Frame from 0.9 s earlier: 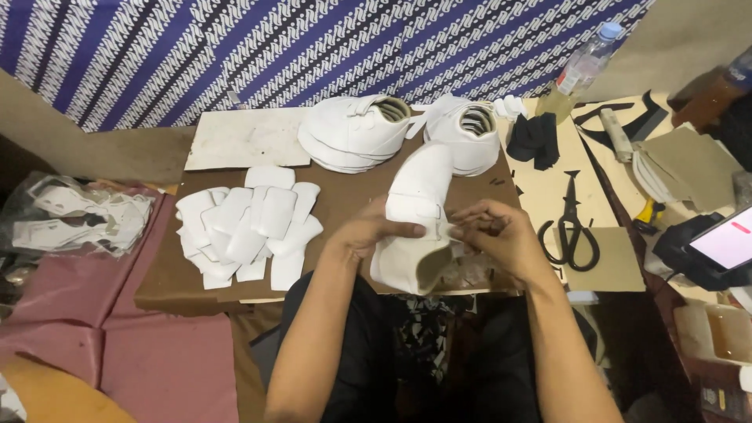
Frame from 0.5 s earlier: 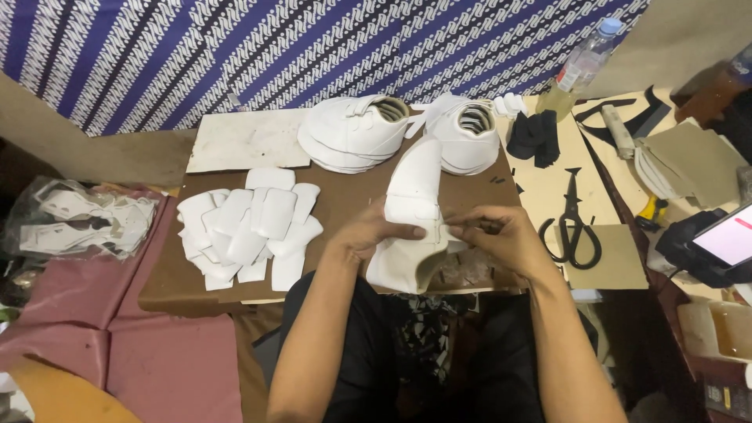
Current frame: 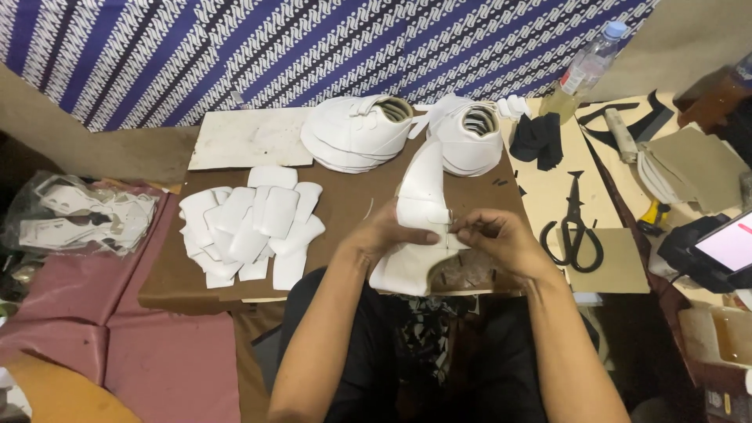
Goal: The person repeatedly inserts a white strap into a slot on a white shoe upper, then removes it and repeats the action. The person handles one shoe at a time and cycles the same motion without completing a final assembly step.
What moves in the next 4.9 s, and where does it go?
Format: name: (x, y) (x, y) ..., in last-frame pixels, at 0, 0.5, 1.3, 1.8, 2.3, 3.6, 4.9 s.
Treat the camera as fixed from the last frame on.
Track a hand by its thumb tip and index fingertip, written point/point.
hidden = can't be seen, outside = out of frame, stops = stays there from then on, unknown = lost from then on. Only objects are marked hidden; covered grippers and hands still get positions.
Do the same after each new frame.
white shoe upper with straps: (416, 220) (416, 209) (418, 207) (419, 210) (423, 213) (448, 188) (440, 247)
left hand: (447, 251)/(442, 196) (438, 232)/(430, 184) (429, 227)/(421, 181) (422, 228)/(420, 183) (427, 232)/(427, 192) (458, 207)/(436, 190) (448, 239)/(447, 204)
right hand: (453, 237)/(449, 229) (456, 230)/(458, 219) (462, 219)/(464, 202) (459, 231)/(455, 218) (455, 236)/(454, 223) (529, 180)/(520, 185) (469, 242)/(471, 230)

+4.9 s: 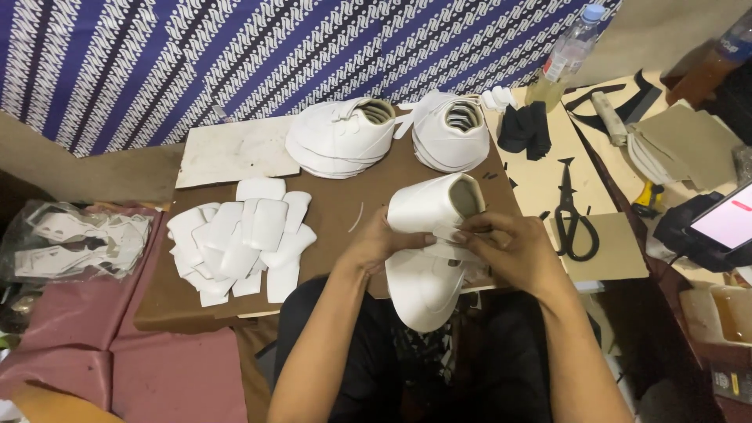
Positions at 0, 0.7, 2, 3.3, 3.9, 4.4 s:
white shoe upper with straps: (429, 249) (427, 250) (438, 285) (440, 235) (457, 263) (433, 231)
left hand: (437, 241)/(435, 204) (447, 239)/(429, 203) (434, 234)/(431, 207) (428, 192)/(413, 176) (459, 253)/(461, 226) (431, 254)/(443, 219)
right hand: (458, 243)/(459, 230) (454, 241)/(456, 232) (490, 228)/(474, 233) (561, 174)/(528, 175) (483, 224)/(472, 205) (473, 256)/(475, 252)

